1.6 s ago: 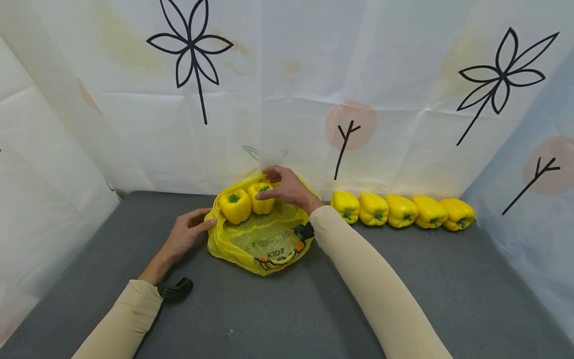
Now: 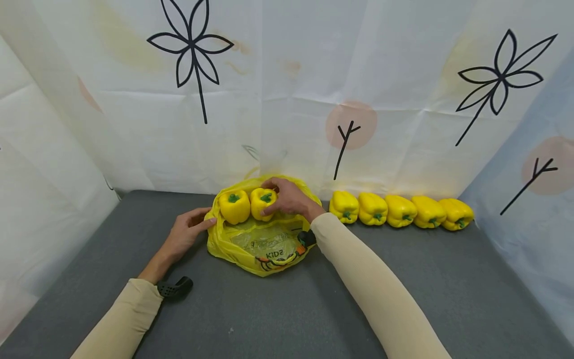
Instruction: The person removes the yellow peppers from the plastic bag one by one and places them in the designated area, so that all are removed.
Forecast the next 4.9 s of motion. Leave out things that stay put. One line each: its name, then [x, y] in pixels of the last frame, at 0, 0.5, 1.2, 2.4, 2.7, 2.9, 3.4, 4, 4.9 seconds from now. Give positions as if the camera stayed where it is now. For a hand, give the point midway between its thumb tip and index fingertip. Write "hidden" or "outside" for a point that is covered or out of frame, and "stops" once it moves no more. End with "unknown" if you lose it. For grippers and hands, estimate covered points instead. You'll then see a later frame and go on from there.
yellow bell pepper: [264, 204] [266, 206] [284, 199] [338, 205] [343, 205] [346, 206] [352, 207] [355, 222] [352, 234]
right hand: [259, 201] [261, 202] [281, 198] [340, 203] [345, 203] [349, 203] [356, 205] [357, 221] [352, 231]

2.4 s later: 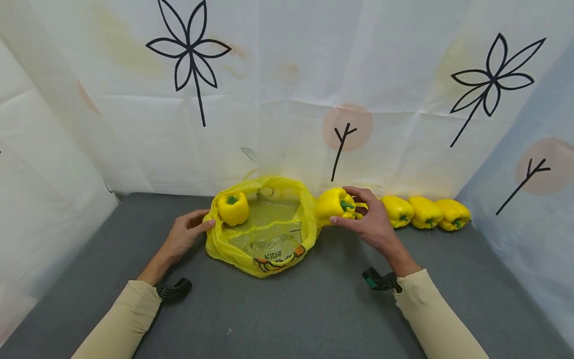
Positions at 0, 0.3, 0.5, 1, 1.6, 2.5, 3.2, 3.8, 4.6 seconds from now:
yellow bell pepper: [335, 205] [340, 206] [343, 207] [349, 208] [352, 223] [349, 235] stops
right hand: [337, 203] [342, 203] [346, 204] [352, 206] [355, 222] [349, 232] [346, 235] stops

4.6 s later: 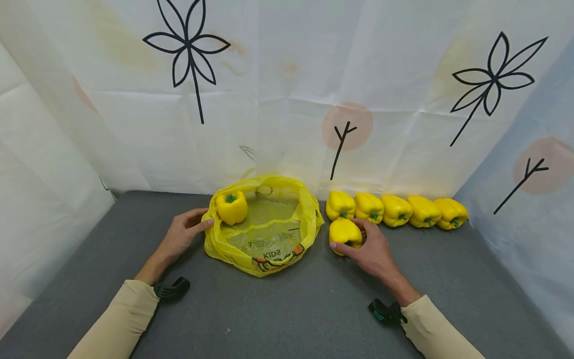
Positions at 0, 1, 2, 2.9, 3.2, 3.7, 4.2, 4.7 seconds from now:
right hand: [344, 232] [343, 230] [343, 220] [290, 206] [270, 200] [248, 197] [236, 198] [227, 199]

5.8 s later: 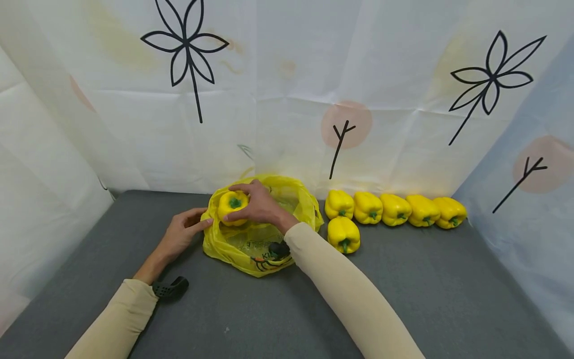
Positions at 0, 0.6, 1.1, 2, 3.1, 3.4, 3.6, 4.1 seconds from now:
yellow bell pepper: [233, 207] [239, 203] [256, 197] [303, 210] [358, 206] [367, 207] [374, 209] [384, 220]
right hand: [223, 204] [231, 202] [254, 197] [305, 209] [358, 203] [366, 203] [373, 205] [385, 217]

